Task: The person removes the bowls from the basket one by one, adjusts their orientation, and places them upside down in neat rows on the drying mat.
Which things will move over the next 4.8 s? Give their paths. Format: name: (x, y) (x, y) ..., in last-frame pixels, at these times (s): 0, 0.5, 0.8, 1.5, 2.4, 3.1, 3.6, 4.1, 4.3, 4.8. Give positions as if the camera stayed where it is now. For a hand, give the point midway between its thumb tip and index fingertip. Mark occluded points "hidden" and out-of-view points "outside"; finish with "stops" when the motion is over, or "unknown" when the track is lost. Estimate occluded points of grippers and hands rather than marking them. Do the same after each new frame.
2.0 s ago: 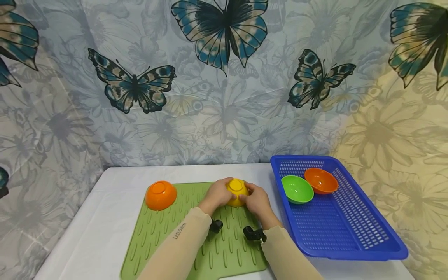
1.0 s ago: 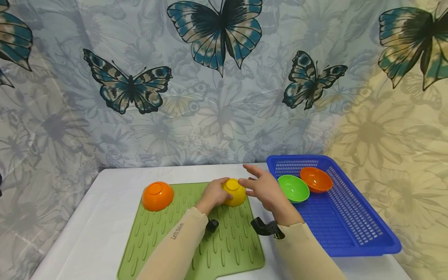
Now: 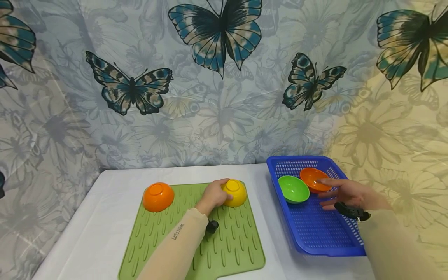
green plastic bowl: (294, 190) (294, 190) (294, 190) (294, 190) (293, 186) (298, 186) (284, 189) (261, 204) (255, 209) (248, 213)
right hand: (326, 182) (313, 183) (310, 185) (317, 185) (307, 194) (316, 189) (304, 189) (281, 201) (276, 205) (268, 210)

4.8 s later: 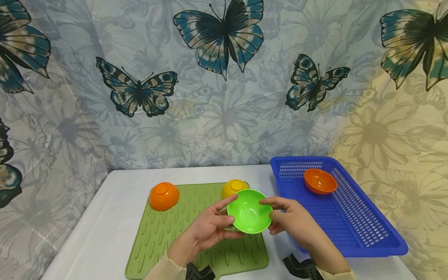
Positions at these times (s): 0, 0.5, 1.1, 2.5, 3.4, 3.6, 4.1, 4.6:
green plastic bowl: (250, 212) (235, 207) (244, 218) (239, 230) (197, 235) (182, 239) (158, 242) (153, 246)
left hand: (244, 207) (234, 208) (244, 239) (242, 227) (198, 232) (180, 235) (156, 238) (152, 242)
right hand: (271, 209) (272, 197) (272, 199) (252, 222) (214, 231) (200, 235) (176, 236) (172, 240)

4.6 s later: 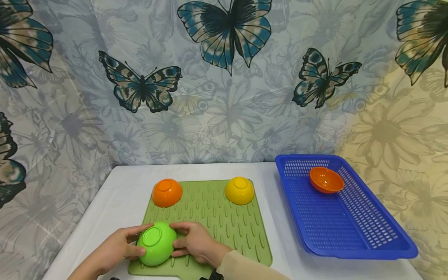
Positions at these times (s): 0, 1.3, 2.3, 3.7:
right hand: (176, 237) (182, 236) (221, 209) (353, 179)

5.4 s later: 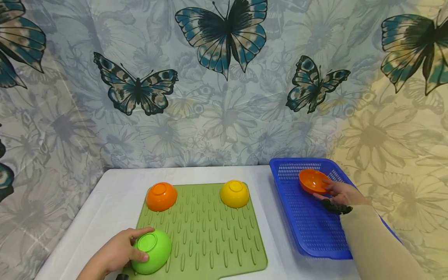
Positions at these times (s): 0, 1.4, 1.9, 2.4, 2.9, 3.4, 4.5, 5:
orange plastic bowl: (316, 182) (302, 181) (270, 199) (251, 218) (244, 223) (231, 217) (240, 241) (243, 245)
left hand: (157, 245) (164, 238) (211, 207) (234, 216) (235, 219) (229, 222) (236, 268) (239, 276)
right hand: (334, 185) (318, 181) (286, 197) (267, 215) (260, 220) (271, 201) (256, 220) (254, 228)

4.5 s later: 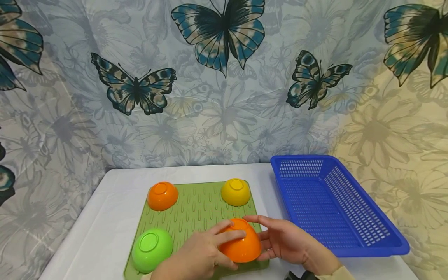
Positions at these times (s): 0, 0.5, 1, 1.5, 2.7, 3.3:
left hand: (237, 267) (240, 275) (247, 236) stops
right hand: (256, 219) (254, 226) (253, 222) (252, 235) (255, 236) (256, 237)

